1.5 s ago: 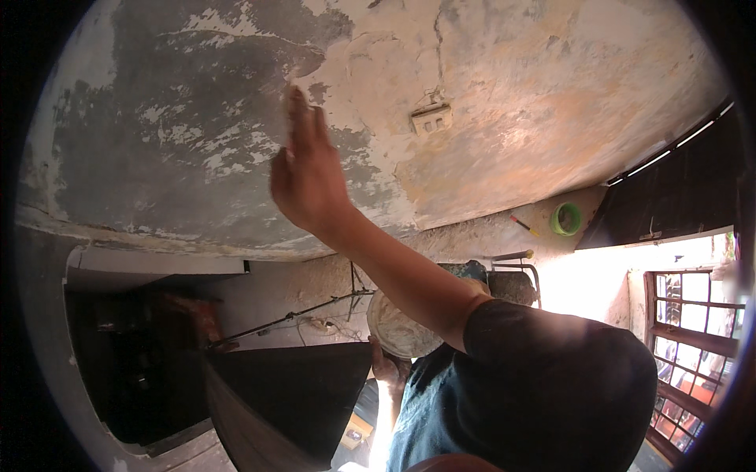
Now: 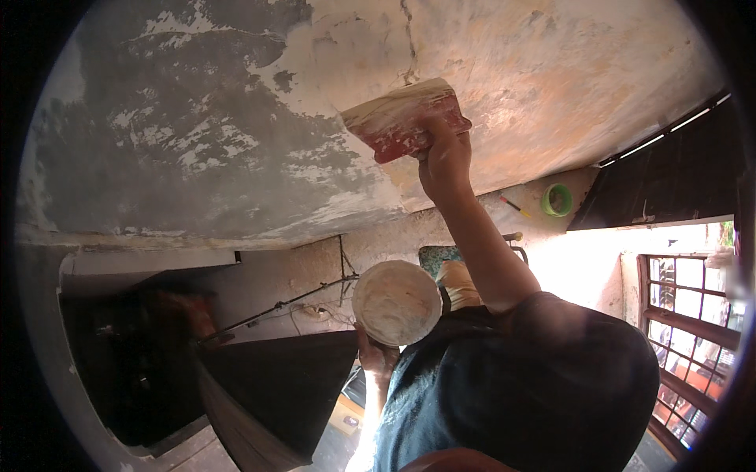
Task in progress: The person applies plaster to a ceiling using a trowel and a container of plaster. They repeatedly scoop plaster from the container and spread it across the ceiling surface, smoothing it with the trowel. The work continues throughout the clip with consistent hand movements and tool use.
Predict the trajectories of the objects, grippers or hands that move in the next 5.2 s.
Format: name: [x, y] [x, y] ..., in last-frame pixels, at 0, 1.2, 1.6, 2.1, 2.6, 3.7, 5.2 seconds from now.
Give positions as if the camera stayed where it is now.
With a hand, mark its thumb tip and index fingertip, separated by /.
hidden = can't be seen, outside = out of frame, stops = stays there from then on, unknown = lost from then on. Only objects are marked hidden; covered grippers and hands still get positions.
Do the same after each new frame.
red plastic plaster scraper: [402, 119] [456, 112] [368, 85] [464, 70] [421, 87] [378, 30] [364, 96]
round plaster container: [397, 303] [408, 275] [425, 264] [424, 263] [432, 261] [435, 250] [398, 273]
left hand: [356, 324]/[369, 305] [370, 306]/[381, 282] [382, 291]/[399, 269] [383, 296]/[398, 271] [389, 291]/[405, 267] [391, 280]/[408, 258] [375, 316]/[373, 289]
right hand: [422, 117]/[425, 104] [464, 110]/[464, 88] [376, 94]/[386, 44] [463, 69]/[479, 25] [421, 91]/[428, 47] [377, 73]/[381, 19] [396, 85]/[381, 66]

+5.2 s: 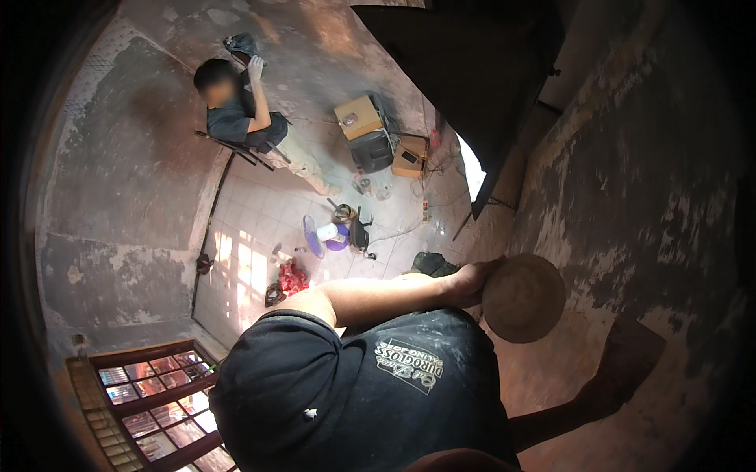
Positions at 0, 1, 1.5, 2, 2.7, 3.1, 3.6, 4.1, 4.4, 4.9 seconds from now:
red plastic plaster scraper: [631, 354] [617, 368] [607, 358] [591, 406] [627, 424] [661, 340] [665, 385] [658, 383] [646, 340] [646, 330]
round plaster container: [523, 299] [529, 307] [522, 299] [528, 303] [517, 284] [512, 285] [498, 275] [494, 266] [496, 259] [500, 267]
left hand: [504, 257]/[521, 267] [512, 262]/[530, 275] [507, 261]/[523, 276] [527, 278]/[533, 275] [518, 261]/[525, 258] [509, 265]/[523, 261] [510, 237]/[513, 257] [506, 226]/[509, 244] [503, 219]/[509, 238] [509, 228]/[512, 246]
right hand: [622, 380]/[635, 376] [617, 391]/[628, 384] [612, 390]/[623, 374] [583, 427]/[597, 421] [621, 415]/[629, 437] [648, 316]/[659, 339] [656, 361]/[674, 389] [666, 347]/[676, 379] [639, 328]/[656, 346] [646, 303]/[672, 317]

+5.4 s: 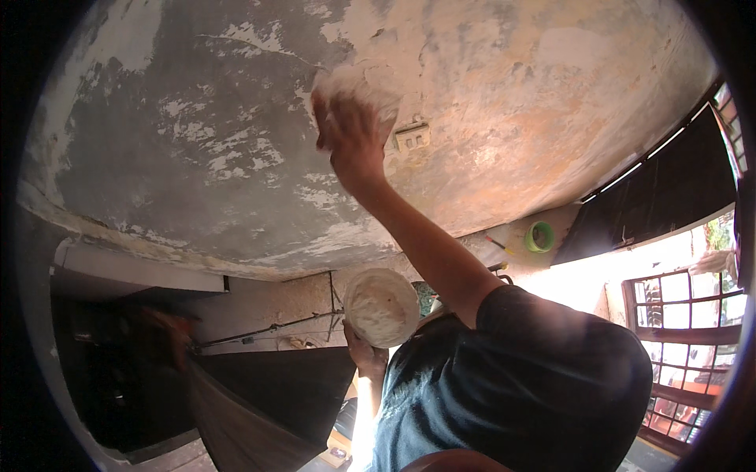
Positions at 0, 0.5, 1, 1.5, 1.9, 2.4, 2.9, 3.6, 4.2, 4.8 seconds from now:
red plastic plaster scraper: [357, 104] [365, 84] [408, 92] [390, 108] [361, 132] [340, 161] [360, 150] [483, 169] [497, 176] [474, 182]
round plaster container: [382, 307] [380, 309] [377, 316] [376, 325] [382, 326] [380, 339] [374, 334] [396, 271] [408, 192] [422, 187]
left hand: [347, 320]/[358, 305] [343, 320]/[359, 303] [343, 327]/[358, 311] [340, 336]/[357, 320] [346, 334]/[362, 317] [344, 345]/[362, 327] [340, 346]/[356, 329] [356, 298]/[361, 282] [371, 232]/[376, 215] [394, 228]/[398, 212]
right hand: [332, 134]/[319, 101] [337, 116]/[329, 78] [397, 116]/[379, 84] [388, 133]/[390, 92] [359, 162]/[360, 113] [340, 191]/[338, 142] [359, 165]/[358, 131] [506, 165]/[496, 147] [502, 189]/[499, 174] [474, 211]/[476, 197]

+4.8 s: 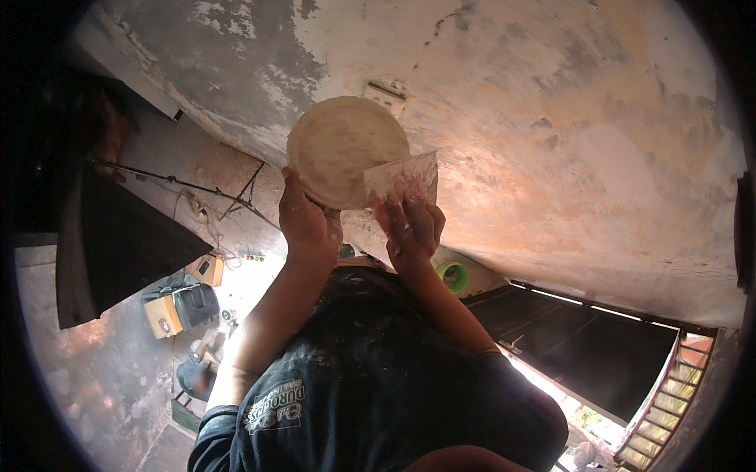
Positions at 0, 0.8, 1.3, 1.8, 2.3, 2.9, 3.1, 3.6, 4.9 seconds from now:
red plastic plaster scraper: [402, 189] [469, 178] [473, 184] [469, 208] [433, 193] [431, 183] [408, 187] [410, 188] [380, 221]
round plaster container: [347, 152] [330, 172] [330, 170] [338, 171] [353, 171] [359, 173] [331, 176] [289, 217] [253, 213]
left hand: [284, 169]/[309, 157] [259, 192]/[271, 176] [258, 189]/[276, 172] [261, 188]/[284, 169] [275, 185]/[303, 166] [279, 190]/[305, 171] [256, 202]/[280, 180] [247, 235]/[264, 211] [204, 233]/[223, 193]
right hand: [380, 215]/[388, 204] [484, 195]/[492, 180] [490, 214]/[493, 194] [472, 226]/[490, 209] [427, 205]/[436, 184] [418, 202]/[420, 183] [405, 199]/[406, 179] [439, 187]/[422, 171] [395, 234]/[391, 223]

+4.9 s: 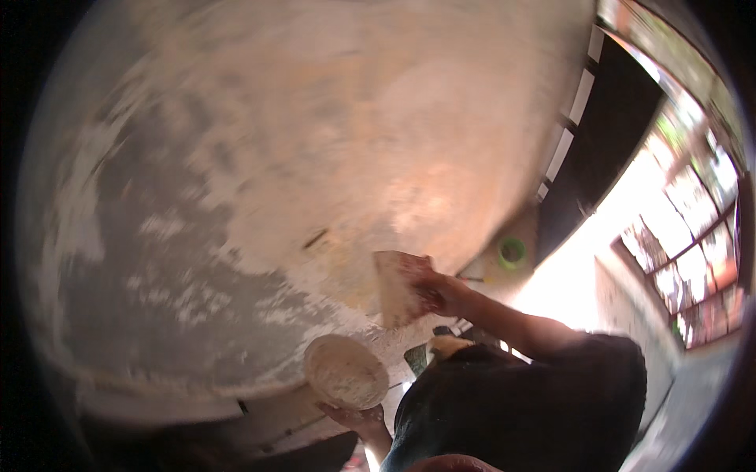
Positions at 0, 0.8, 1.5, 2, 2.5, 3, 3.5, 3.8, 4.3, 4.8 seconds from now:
red plastic plaster scraper: [402, 288] [461, 241] [392, 217] [400, 218] [413, 229] [415, 237] [417, 243] [400, 253] [378, 260] [378, 259]
round plaster container: [345, 372] [324, 348] [357, 373] [322, 394] [299, 396] [295, 396] [291, 393] [309, 391] [342, 386] [326, 365]
left hand: [333, 411]/[318, 384] [302, 386]/[305, 350] [353, 406]/[347, 379] [329, 402]/[316, 405] [310, 420]/[299, 411] [305, 422]/[294, 409] [301, 416]/[290, 407] [324, 387]/[312, 406] [344, 417]/[331, 394] [323, 405]/[314, 373]
right hand: [416, 282]/[408, 281] [471, 251]/[466, 240] [412, 222]/[399, 210] [419, 217]/[400, 209] [428, 225]/[414, 216] [415, 221]/[413, 224] [417, 231]/[410, 228] [402, 239]/[392, 236] [374, 228]/[374, 245] [382, 243]/[378, 246]

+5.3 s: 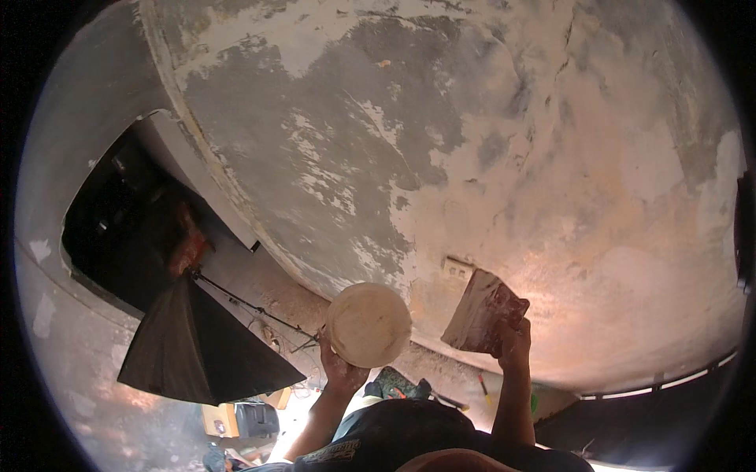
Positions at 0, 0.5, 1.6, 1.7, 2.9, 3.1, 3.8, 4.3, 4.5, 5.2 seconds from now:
red plastic plaster scraper: [483, 314] [488, 328] [499, 334] [498, 336] [499, 325] [495, 328] [532, 334] [521, 325] [515, 328] [488, 351]
round plaster container: [369, 324] [379, 315] [421, 317] [424, 316] [428, 303] [434, 303] [421, 291] [425, 303] [422, 302] [432, 311]
left hand: [320, 331]/[352, 313] [343, 321]/[358, 301] [367, 320]/[407, 304] [369, 320]/[411, 303] [369, 312]/[415, 294] [369, 315]/[423, 294] [348, 298]/[388, 283] [361, 292]/[402, 286] [368, 290]/[403, 284] [400, 300]/[429, 295]
right hand: [496, 323]/[497, 320] [494, 346]/[501, 329] [493, 352]/[505, 336] [491, 353]/[501, 338] [485, 349]/[507, 333] [478, 346]/[495, 330] [536, 347]/[541, 325] [530, 329]/[527, 290] [523, 321]/[518, 282] [498, 347]/[487, 317]

